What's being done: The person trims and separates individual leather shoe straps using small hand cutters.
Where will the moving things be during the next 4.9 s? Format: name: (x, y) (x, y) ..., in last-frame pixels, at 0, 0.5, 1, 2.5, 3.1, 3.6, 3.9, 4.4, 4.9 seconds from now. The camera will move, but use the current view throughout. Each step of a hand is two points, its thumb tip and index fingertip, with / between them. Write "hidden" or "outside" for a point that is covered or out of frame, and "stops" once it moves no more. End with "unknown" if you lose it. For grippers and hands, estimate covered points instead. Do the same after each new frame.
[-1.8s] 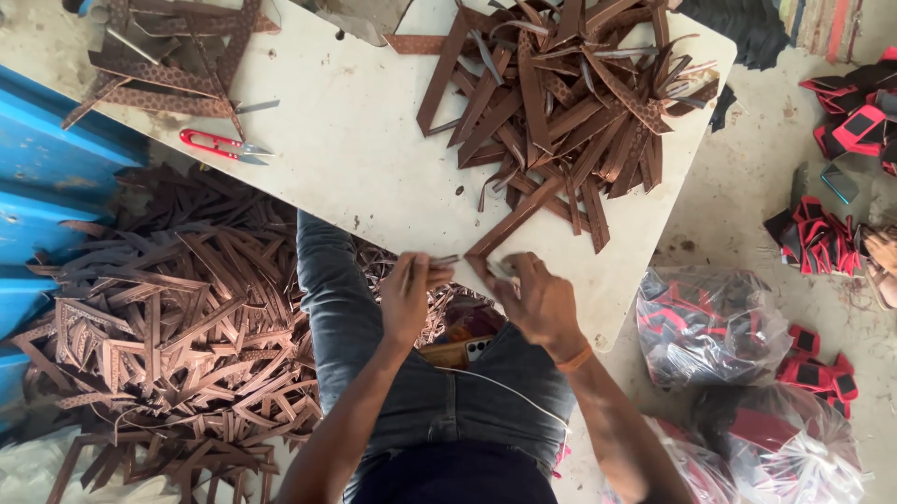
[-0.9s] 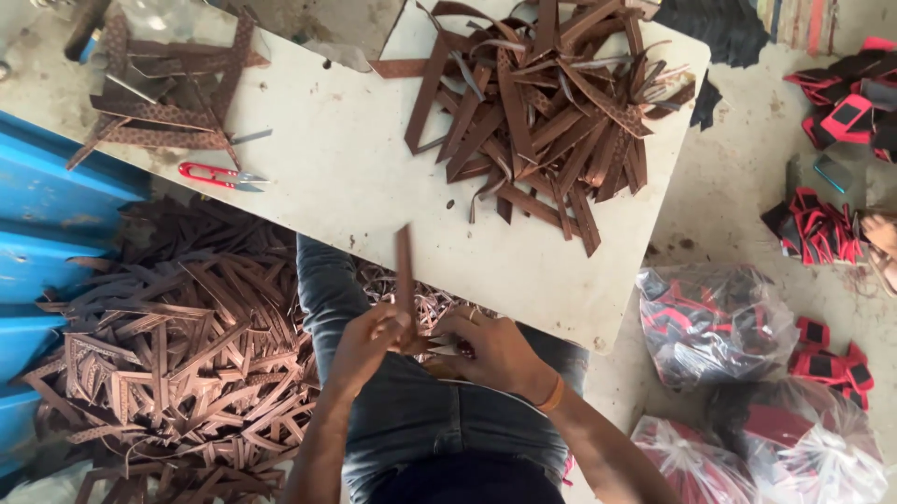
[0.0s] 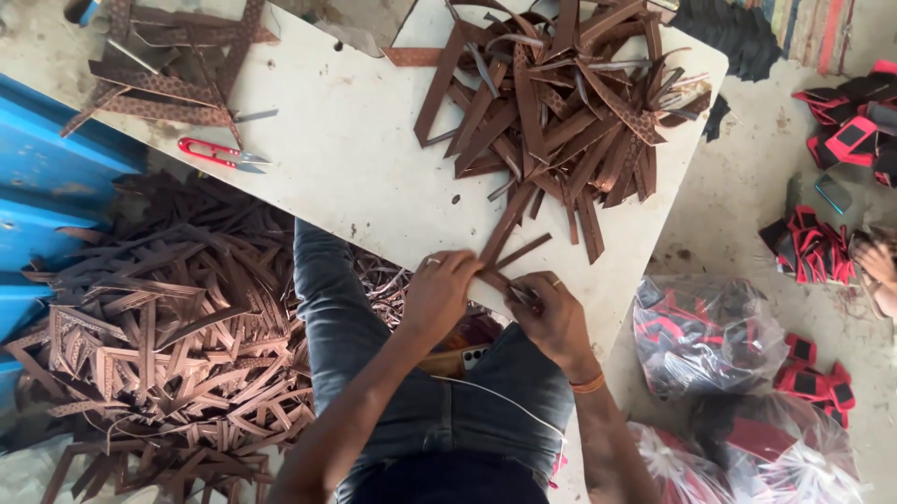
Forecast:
small red-handled hand cutters: (523, 295) (513, 297) (545, 270) (501, 273) (504, 279) (500, 281) stops
left hand: (467, 276)/(472, 258) (487, 281)/(491, 263) (482, 285)/(481, 271) (484, 295)/(488, 275) (476, 272)/(480, 266) stops
right hand: (511, 301)/(518, 283) (507, 306)/(513, 284) (538, 266)/(539, 263) (499, 276)/(504, 271) (498, 280)/(518, 281) (501, 279)/(512, 279) (497, 279)/(514, 283) (499, 274)/(515, 276) (502, 273)/(511, 276)

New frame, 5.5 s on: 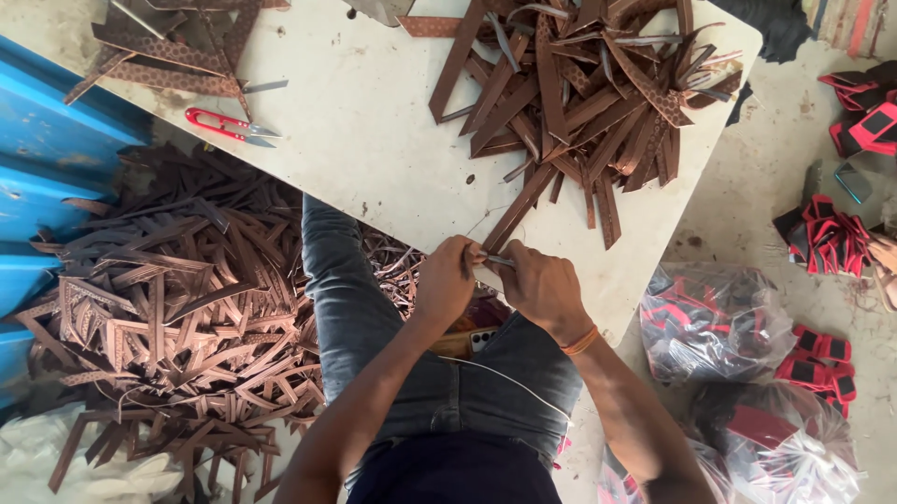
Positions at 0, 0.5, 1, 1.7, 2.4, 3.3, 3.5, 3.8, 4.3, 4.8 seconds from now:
small red-handled hand cutters: (500, 260) (496, 256) (495, 256) (493, 255) (494, 255) (487, 255) (486, 254) (513, 271) (481, 303) (516, 280)
brown V-shaped leather strap: (505, 228) (499, 225) (498, 224) (500, 224) (498, 224) (499, 221) (499, 223) (503, 227) (375, 291) hidden
left hand: (476, 243)/(472, 251) (469, 253)/(466, 254) (461, 239)/(468, 250) (458, 241)/(468, 249) (451, 241)/(461, 251) (446, 239)/(458, 249) (443, 239)/(458, 248) (366, 260)/(384, 257) (354, 298)/(381, 297) (395, 290)/(410, 287)
right hand: (497, 263)/(513, 261) (492, 258)/(506, 255) (489, 259)/(505, 251) (488, 255)/(503, 251) (493, 256)/(503, 253) (485, 258)/(494, 247) (483, 256)/(486, 248) (501, 273)/(516, 260) (466, 305)/(473, 280) (525, 204)/(525, 211)

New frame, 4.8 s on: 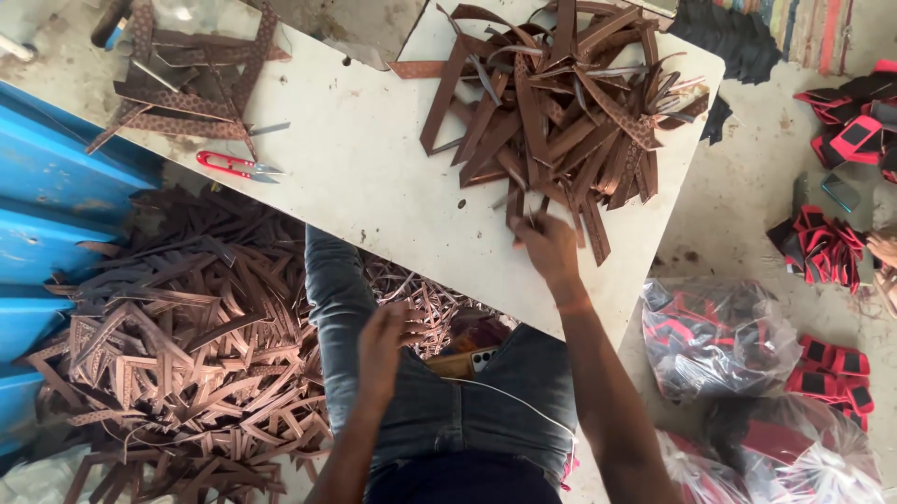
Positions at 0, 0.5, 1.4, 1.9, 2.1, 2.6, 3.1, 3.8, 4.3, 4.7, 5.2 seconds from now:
small red-handled hand cutters: (508, 292) (536, 274) (504, 238) (580, 329) (580, 329) (556, 343) (560, 346) (566, 296) (549, 282) (578, 279) (535, 282)
brown V-shaped leather strap: (519, 207) (514, 247) (511, 197) (539, 273) (532, 270) (530, 266) (538, 269) (526, 255) stops
left hand: (395, 308)/(409, 306) (502, 245)/(499, 235) (515, 191)/(517, 182) (524, 282)/(528, 264) (527, 285)/(512, 267) (524, 282)/(511, 260) (530, 290)/(519, 264) (511, 290)/(516, 276) (517, 296)/(516, 278) (511, 274)/(511, 273) (512, 274)/(511, 276)
right hand: (516, 222)/(516, 229) (517, 275)/(525, 268) (496, 247)/(493, 219) (566, 302)/(563, 309) (574, 302)/(572, 313) (572, 307)/(555, 299) (581, 312)/(565, 300) (554, 288)/(562, 273) (525, 283)/(527, 290) (561, 278)/(569, 252) (533, 287)/(540, 282)

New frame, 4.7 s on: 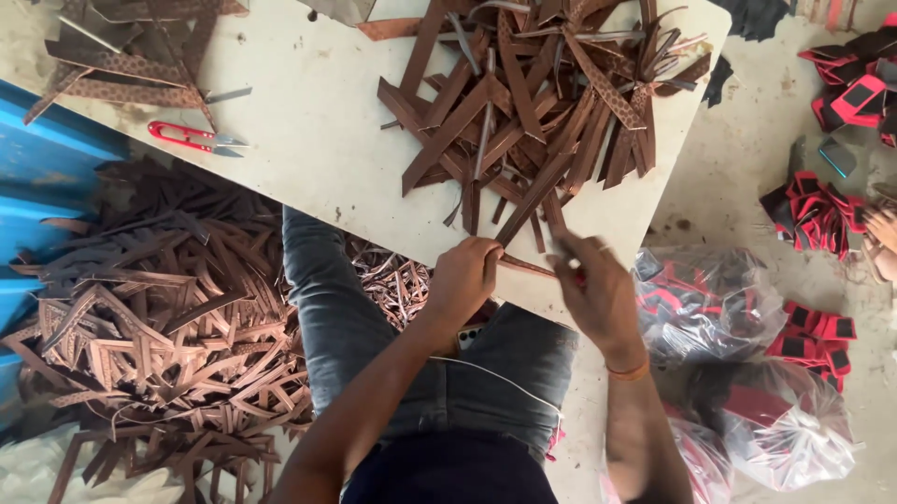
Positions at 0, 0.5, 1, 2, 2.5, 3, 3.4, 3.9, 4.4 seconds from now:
small red-handled hand cutters: (568, 258) (522, 260) (518, 256) stops
left hand: (498, 251)/(498, 249) (499, 251)/(498, 252) (501, 254)/(500, 253) (493, 256)/(499, 251) (497, 258)/(502, 254) (498, 258)/(502, 252) (508, 272)/(508, 257) (494, 256)/(498, 248) (491, 256)/(495, 247)
right hand: (550, 257)/(559, 228) (520, 265)/(528, 260) (519, 259)/(528, 259) (521, 258)/(532, 259) (523, 259)/(523, 255) (518, 256)/(533, 256) (524, 257)/(529, 254) (532, 260)/(544, 258) (534, 262)/(529, 253)

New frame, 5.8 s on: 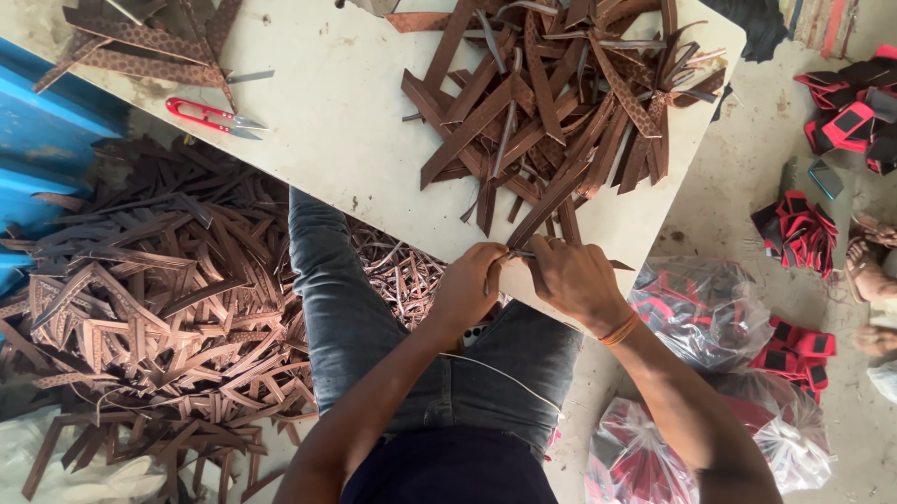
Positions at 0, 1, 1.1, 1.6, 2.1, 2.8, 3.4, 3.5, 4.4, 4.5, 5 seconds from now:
left hand: (502, 261)/(505, 252) (495, 260)/(498, 254) (493, 257)/(495, 251) (493, 258)/(496, 249) (492, 268)/(494, 259) (494, 267)/(491, 263) (493, 271)/(484, 265) (493, 269)/(484, 263) (494, 278)/(490, 266) (491, 277)/(487, 269) (491, 278)/(483, 273)

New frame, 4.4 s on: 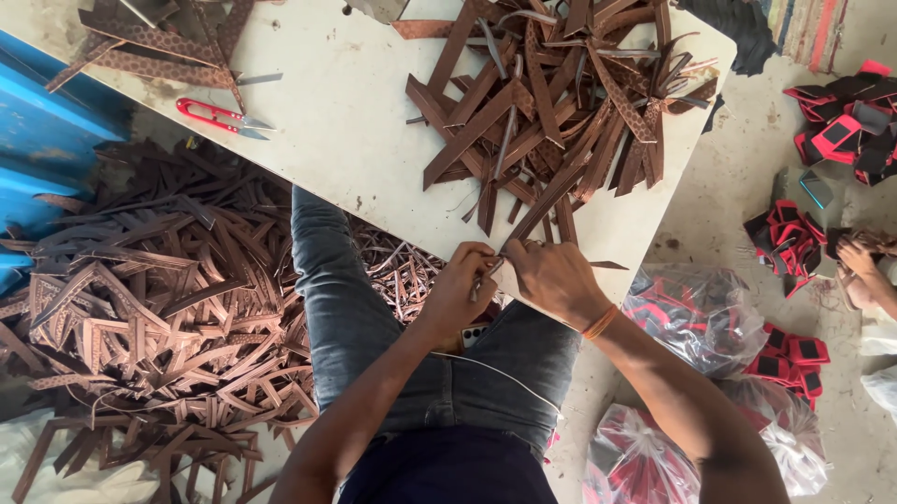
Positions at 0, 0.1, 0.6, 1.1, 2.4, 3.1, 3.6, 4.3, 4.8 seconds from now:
small red-handled hand cutters: (507, 255) (509, 257) (511, 258) (510, 262) (593, 274) (559, 255) (555, 275) (556, 287) (585, 317)
brown V-shaped leather strap: (526, 227) (526, 226) (522, 227) (519, 228) (570, 245) (171, 294) hidden hidden hidden
brown V-shaped leather strap: (468, 133) (468, 133) (468, 133) (468, 133) (468, 133) (468, 133) (503, 106) (520, 240) (536, 277)
left hand: (494, 280)/(490, 268) (491, 280)/(487, 271) (491, 280)/(483, 275) (489, 275)/(479, 273) (417, 289)/(419, 272) (210, 323)/(217, 307) (499, 118)/(492, 96) (500, 259)/(496, 239) (524, 276)/(532, 265)
right hand: (517, 259)/(524, 260) (515, 258)/(524, 257) (512, 261)/(530, 258) (514, 268)/(525, 265) (571, 265)/(582, 264) (535, 245)/(539, 239) (531, 268)/(529, 263) (549, 279)/(523, 264) (553, 300)/(551, 291)

